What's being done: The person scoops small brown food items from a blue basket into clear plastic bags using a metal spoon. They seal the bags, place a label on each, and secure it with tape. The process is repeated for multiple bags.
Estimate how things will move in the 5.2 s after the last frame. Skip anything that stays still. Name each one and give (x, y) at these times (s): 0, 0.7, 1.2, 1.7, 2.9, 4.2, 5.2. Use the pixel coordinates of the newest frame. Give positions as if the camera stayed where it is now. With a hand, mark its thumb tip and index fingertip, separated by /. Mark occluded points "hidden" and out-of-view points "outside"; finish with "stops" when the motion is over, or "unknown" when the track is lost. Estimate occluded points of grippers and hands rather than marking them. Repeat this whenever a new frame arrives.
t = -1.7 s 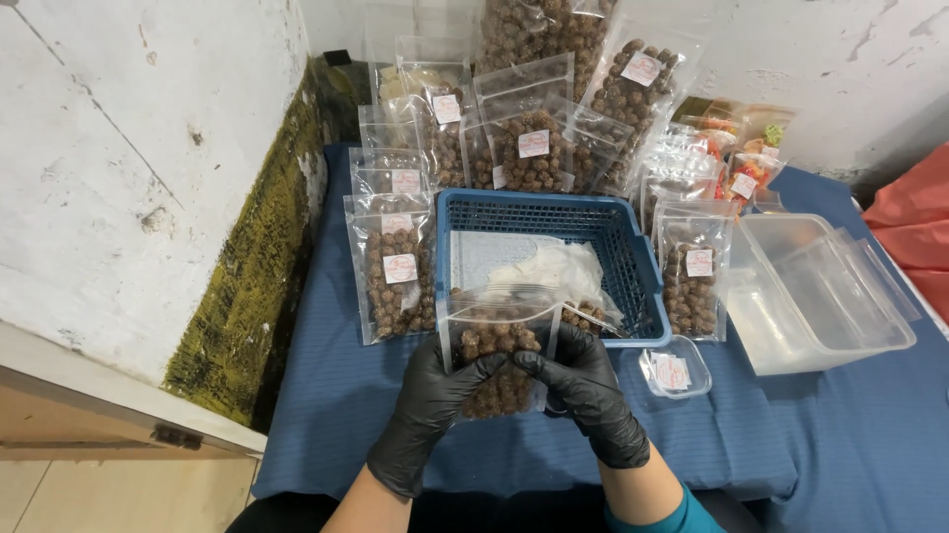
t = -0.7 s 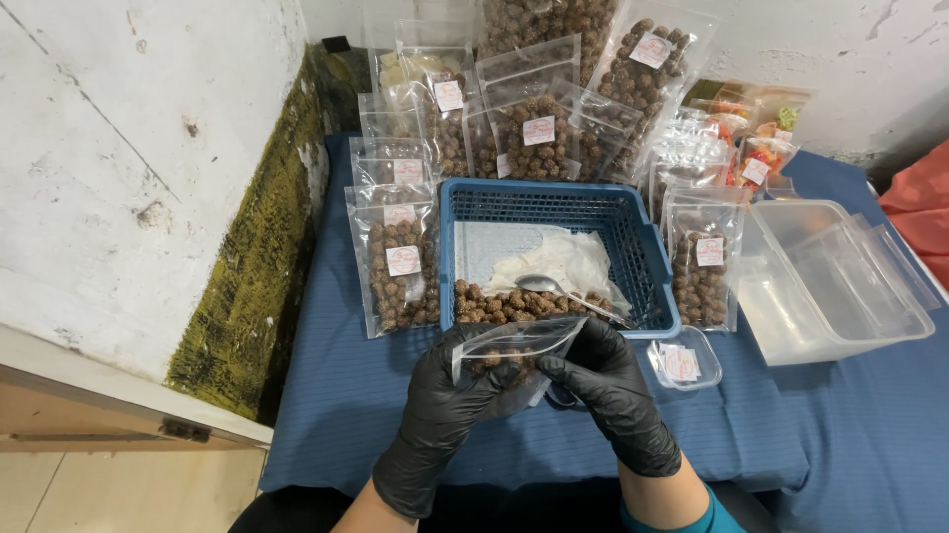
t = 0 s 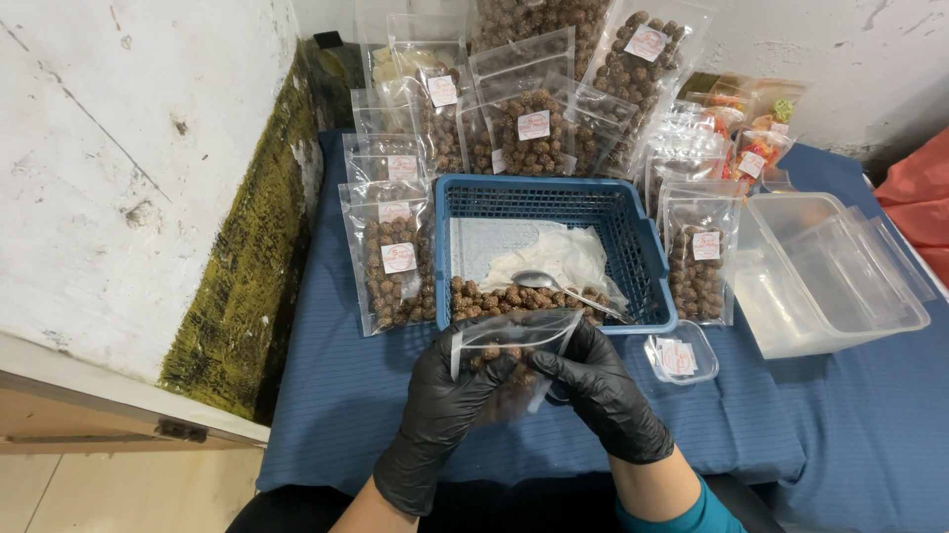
clear zip bag of brown snack balls: (507, 367) (495, 380) (498, 381) (492, 383) (521, 379) (524, 391) (523, 376)
left hand: (510, 357)/(507, 320) (484, 343)/(478, 324) (487, 347)/(485, 337) (471, 339)/(471, 328) (513, 366)/(510, 345) (525, 371)/(524, 366) (486, 371)/(478, 356)
right hand: (532, 356)/(524, 326) (611, 304)/(603, 294) (581, 321)/(577, 315) (561, 361)/(534, 324) (552, 370)/(565, 341) (534, 372)/(541, 368) (582, 368)/(556, 360)

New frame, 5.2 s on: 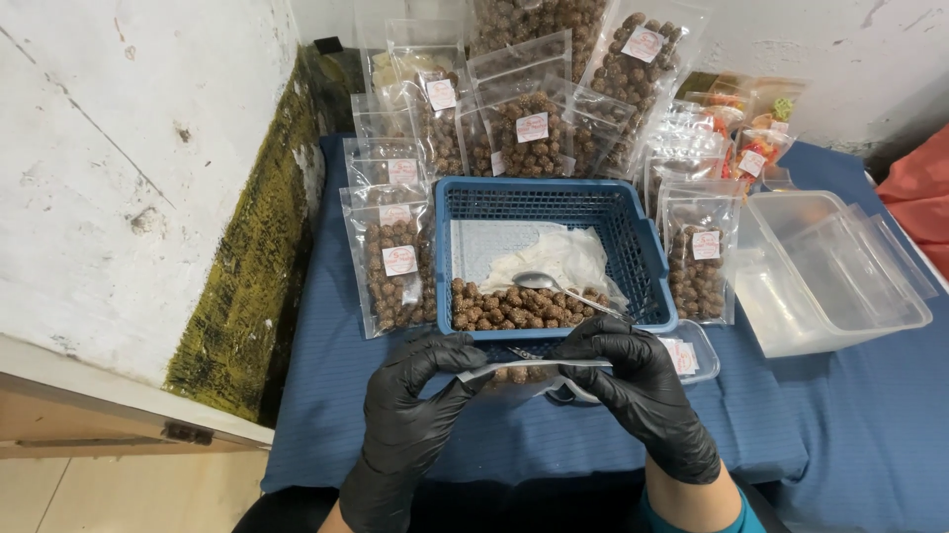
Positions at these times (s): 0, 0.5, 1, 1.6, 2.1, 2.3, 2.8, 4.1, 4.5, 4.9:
clear zip bag of brown snack balls: (522, 378) (533, 412) (535, 391) (525, 389) (484, 429) (455, 409) (449, 397) stops
left hand: (486, 373)/(477, 358) (530, 417)/(539, 401) (501, 392)/(492, 391) (472, 354)/(463, 353) (427, 362)/(418, 351) (486, 418)/(484, 387) (475, 403)/(471, 368) stops
right hand: (580, 369)/(555, 361) (553, 411)/(535, 394) (585, 372)/(567, 361) (596, 330)/(590, 305) (507, 422)/(501, 402) (497, 400)/(492, 368) (671, 358)/(681, 339) (667, 357)/(668, 342) (667, 353)/(667, 344) (660, 358)/(667, 344)

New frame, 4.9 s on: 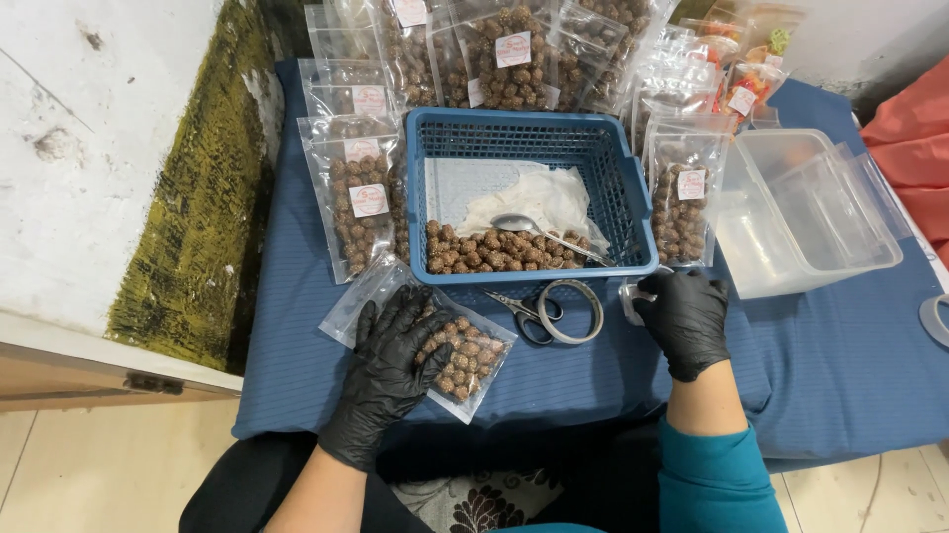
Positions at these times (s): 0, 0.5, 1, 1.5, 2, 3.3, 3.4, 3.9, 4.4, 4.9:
clear zip bag of brown snack balls: (424, 341) (424, 342) (421, 346) (418, 342) (408, 345) stops
small white label with red print: hidden hidden (616, 298) (435, 341) (427, 342) (413, 333) (411, 334) stops
roll of tape: (569, 311) (569, 311) (569, 311) (569, 311) (569, 311) (569, 311) (569, 311) (569, 311) (569, 311) (548, 315)
left hand: (451, 348)/(450, 310) (450, 347)/(449, 309) (450, 350)/(449, 312) (405, 317)/(412, 297) (396, 317)/(395, 294) (399, 315)/(397, 297) (393, 319)/(396, 300) (388, 311)/(384, 292) (353, 297)/(343, 335) (405, 335)/(391, 325)
right hand: (636, 301)/(643, 287) (638, 301)/(641, 287) (631, 296)/(624, 278) (472, 336)/(455, 321) (440, 385)/(425, 354) (427, 391)/(410, 338) (425, 396)/(409, 341) (427, 401)/(408, 344) (605, 314)/(590, 352) (559, 351)/(559, 339)

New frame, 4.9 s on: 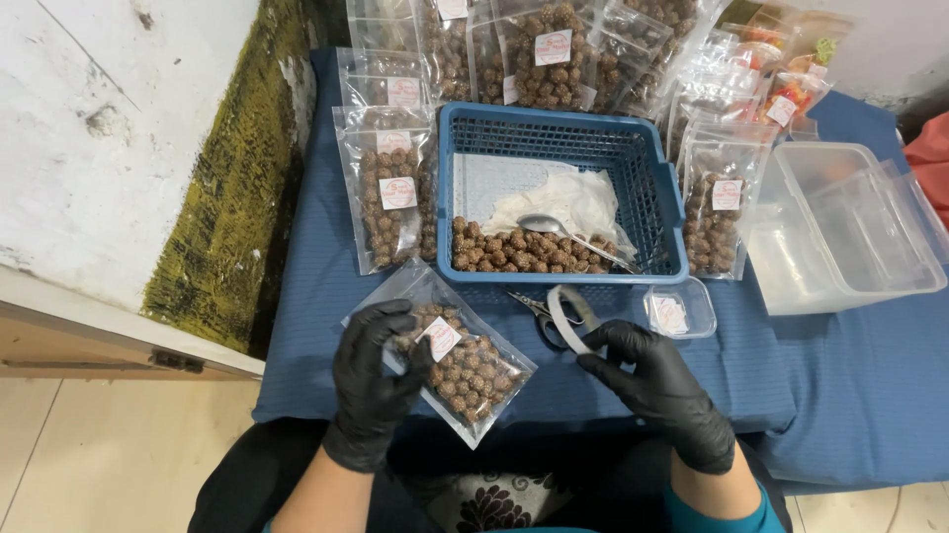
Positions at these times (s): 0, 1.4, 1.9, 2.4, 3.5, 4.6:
roll of tape: (572, 320) (514, 344) (474, 340) (462, 340) (473, 343) (462, 338)
black-handled scissors: (547, 314) (547, 314) (547, 324) (526, 354) (542, 332) (526, 356)
left hand: (429, 331)/(415, 320) (505, 389)/(505, 362) (480, 382)/(478, 359) (475, 378)/(471, 360) (485, 391)/(483, 368) (474, 383)/(471, 358)
right hand: (582, 357)/(582, 345) (544, 365)/(542, 353) (556, 337)/(561, 329) (542, 381)/(549, 343) (549, 364)/(562, 330) (537, 384)/(547, 348)

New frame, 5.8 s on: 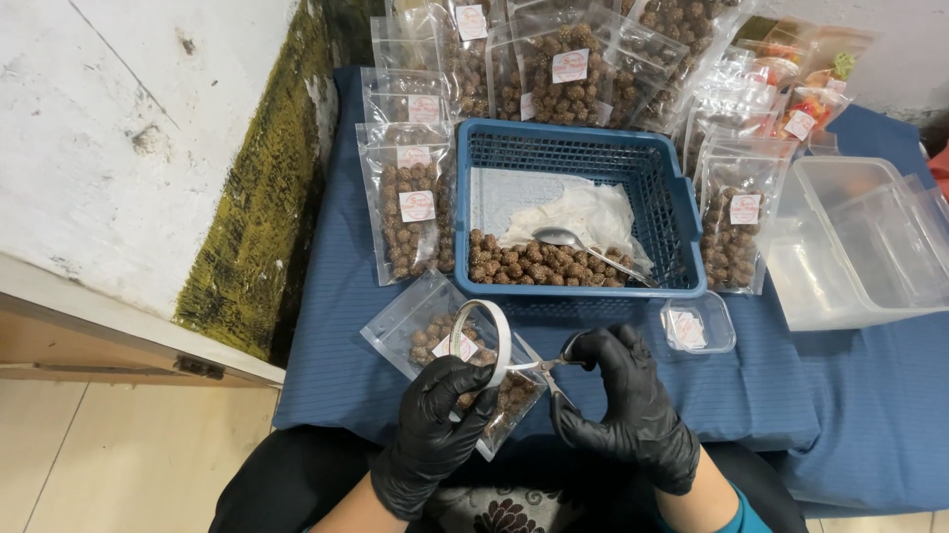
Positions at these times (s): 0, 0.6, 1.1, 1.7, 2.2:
roll of tape: (480, 346) (483, 349) (481, 344) (372, 306) (412, 317)
black-handled scissors: (547, 369) (551, 369) (553, 359) (577, 338) (586, 346)
left hand: (489, 388)/(483, 367) (490, 391)/(482, 372) (489, 386)/(482, 369) (380, 347)/(385, 329) (408, 368)/(410, 349)
right hand: (559, 400)/(570, 362) (563, 400)/(573, 363) (565, 391)/(573, 355) (590, 366)/(595, 328) (480, 431)/(474, 371)

